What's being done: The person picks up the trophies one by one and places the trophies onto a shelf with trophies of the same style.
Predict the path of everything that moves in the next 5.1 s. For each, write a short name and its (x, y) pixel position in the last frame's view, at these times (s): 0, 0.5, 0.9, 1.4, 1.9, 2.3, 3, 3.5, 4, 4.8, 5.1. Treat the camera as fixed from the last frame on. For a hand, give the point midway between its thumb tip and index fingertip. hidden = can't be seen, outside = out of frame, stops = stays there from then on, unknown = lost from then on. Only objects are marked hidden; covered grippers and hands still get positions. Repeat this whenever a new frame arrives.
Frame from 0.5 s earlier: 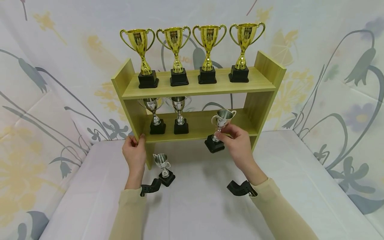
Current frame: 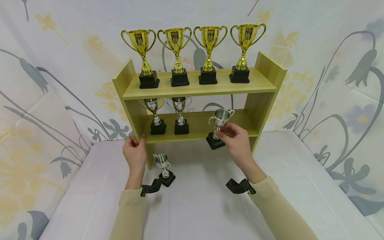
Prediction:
small silver trophy with black base: (218, 129) (218, 128) (216, 125) (215, 124) (215, 122) (214, 121) (212, 119) (211, 118) (210, 117) stops
left hand: (143, 139) (143, 139) (143, 140) (142, 140) (142, 140) (143, 139) (144, 136) (144, 137) (144, 136) (146, 133) (145, 131)
right hand: (218, 130) (216, 128) (214, 126) (213, 125) (213, 124) (212, 122) (211, 120) (211, 120) (209, 119) stops

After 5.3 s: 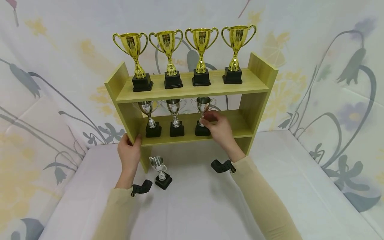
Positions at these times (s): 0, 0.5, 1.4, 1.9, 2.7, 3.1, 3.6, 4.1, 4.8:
right hand: (203, 118) (203, 118) (201, 116) (202, 117) (205, 121) (203, 129) (189, 148) (178, 161) (166, 169)

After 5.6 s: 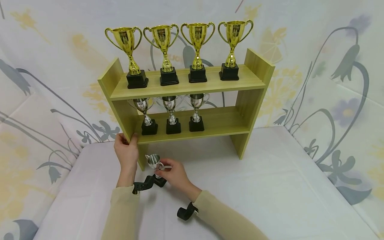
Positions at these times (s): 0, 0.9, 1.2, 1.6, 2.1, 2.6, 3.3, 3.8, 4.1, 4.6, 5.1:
small silver trophy with black base: (157, 170) (157, 170) (157, 170) (158, 169) (162, 166) (166, 163) (170, 161) (172, 161) (173, 161) (176, 161) (180, 161)
right hand: (158, 167) (157, 171) (158, 170) (158, 168) (162, 166) (167, 163) (171, 161) (173, 161) (174, 161) (177, 161) (180, 162)

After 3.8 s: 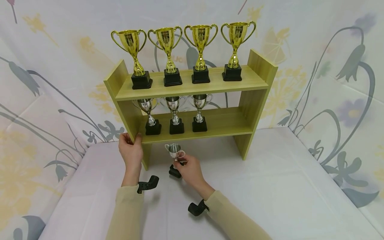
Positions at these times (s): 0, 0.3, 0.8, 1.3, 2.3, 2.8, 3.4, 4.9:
small silver trophy with black base: (175, 161) (176, 161) (179, 161) (183, 161) (192, 162) (198, 161) (203, 159) (211, 154)
right hand: (176, 161) (177, 161) (180, 161) (183, 162) (192, 161) (197, 160) (204, 158) (212, 152)

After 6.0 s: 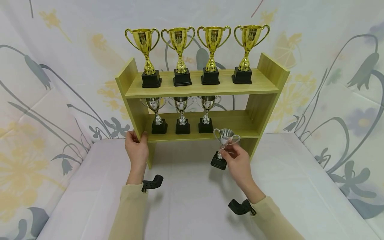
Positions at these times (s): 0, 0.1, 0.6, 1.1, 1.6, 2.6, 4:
small silver trophy with black base: (223, 149) (223, 149) (226, 146) (230, 141) (235, 135) (241, 128) (244, 123)
right hand: (222, 149) (223, 148) (227, 145) (231, 140) (236, 134) (241, 126) (246, 122)

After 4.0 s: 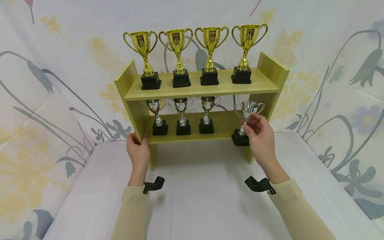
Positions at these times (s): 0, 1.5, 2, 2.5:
small silver trophy with black base: (245, 123) (239, 118) (237, 115) (237, 114)
right hand: (246, 122) (240, 118) (240, 113) (239, 111)

